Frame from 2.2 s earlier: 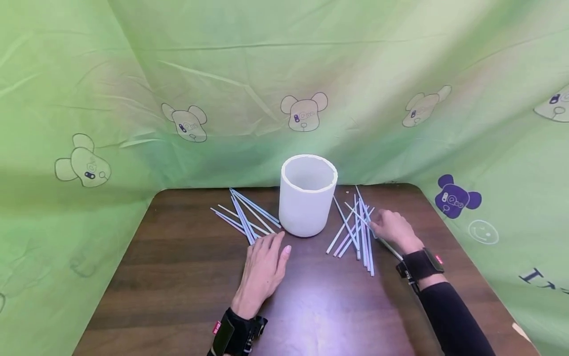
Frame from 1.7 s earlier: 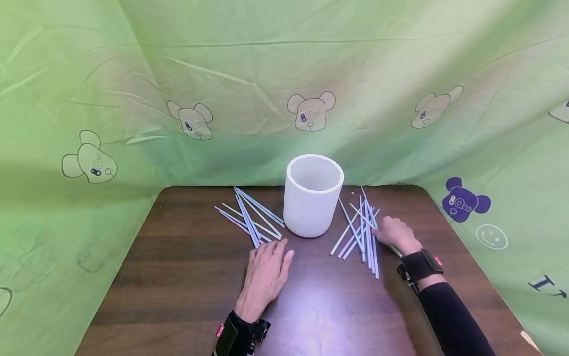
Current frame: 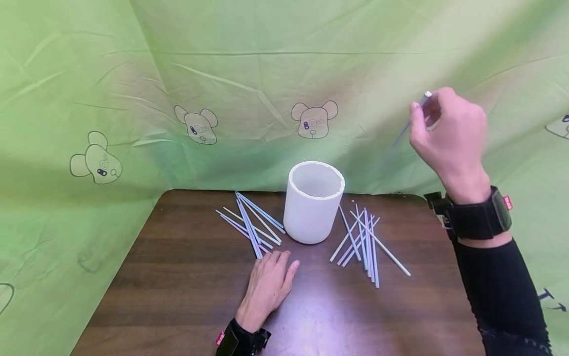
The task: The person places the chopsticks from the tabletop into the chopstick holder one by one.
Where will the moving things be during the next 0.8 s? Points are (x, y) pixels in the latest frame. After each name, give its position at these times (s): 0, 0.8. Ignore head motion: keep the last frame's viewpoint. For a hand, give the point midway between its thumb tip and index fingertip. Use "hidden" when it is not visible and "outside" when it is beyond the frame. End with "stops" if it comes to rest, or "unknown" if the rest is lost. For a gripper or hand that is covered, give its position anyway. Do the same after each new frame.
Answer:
blue chopstick: (410, 122) (343, 118)
right hand: (427, 101) (352, 84)

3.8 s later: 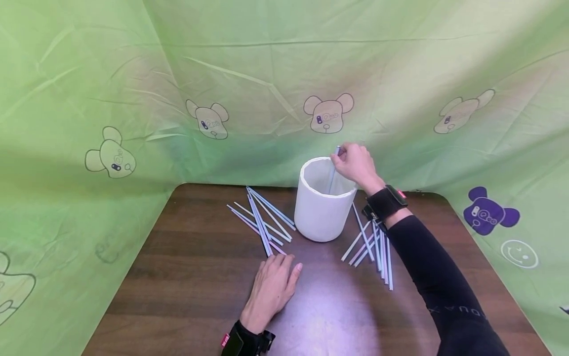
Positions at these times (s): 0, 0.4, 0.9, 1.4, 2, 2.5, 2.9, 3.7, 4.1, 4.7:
blue chopstick: (260, 221) (260, 221) (260, 221) (261, 217) (260, 216) (257, 221) (257, 221) (284, 182) (309, 146) (325, 154)
left hand: (297, 266) (293, 262) (282, 254) (266, 255) (266, 254) (272, 251) (269, 241) (275, 165) (312, 141) (332, 131)
right hand: (338, 156) (344, 147) (346, 153) (329, 187) (312, 235) (312, 256) (314, 263) (316, 270) (318, 271) (321, 274)

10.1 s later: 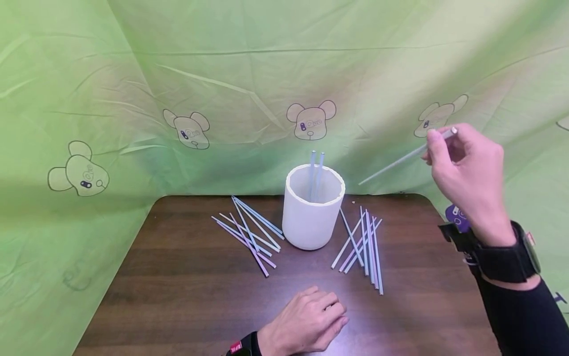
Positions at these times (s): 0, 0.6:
pale green chopstick: (406, 157) (338, 154)
right hand: (434, 139) (352, 127)

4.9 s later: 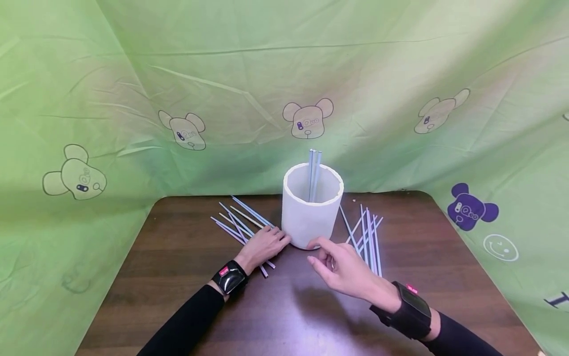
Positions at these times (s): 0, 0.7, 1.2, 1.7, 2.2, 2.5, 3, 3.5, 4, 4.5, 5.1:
pale green chopstick: (254, 222) (270, 177) (264, 133) (292, 152) (303, 162) (308, 173) (311, 175) stops
left hand: (283, 243) (265, 176) (248, 115) (285, 122) (303, 143) (306, 152) (310, 160) (309, 160) (310, 162) (326, 210) (348, 304)
right hand: (309, 260) (312, 265) (313, 268) (316, 269) (315, 275) (316, 276) (318, 275) (318, 274) (325, 265) (360, 245) (364, 262)

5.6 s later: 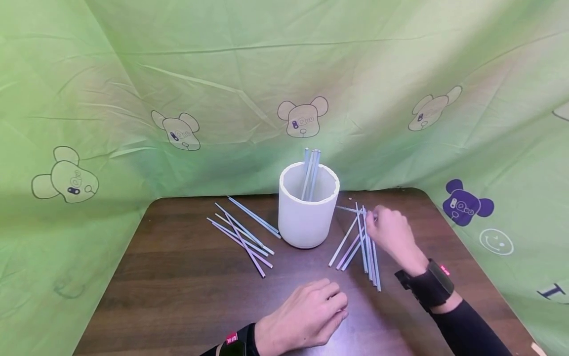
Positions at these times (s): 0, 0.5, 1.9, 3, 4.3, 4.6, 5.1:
blue chopstick: (356, 211) (385, 165) (325, 160) (318, 174) stops
left hand: (345, 320) (344, 326) (345, 335) (342, 336) (261, 240) (258, 244) (259, 225)
right hand: (375, 222) (420, 158) (332, 133) (323, 160) (331, 234) (318, 253) (307, 275)

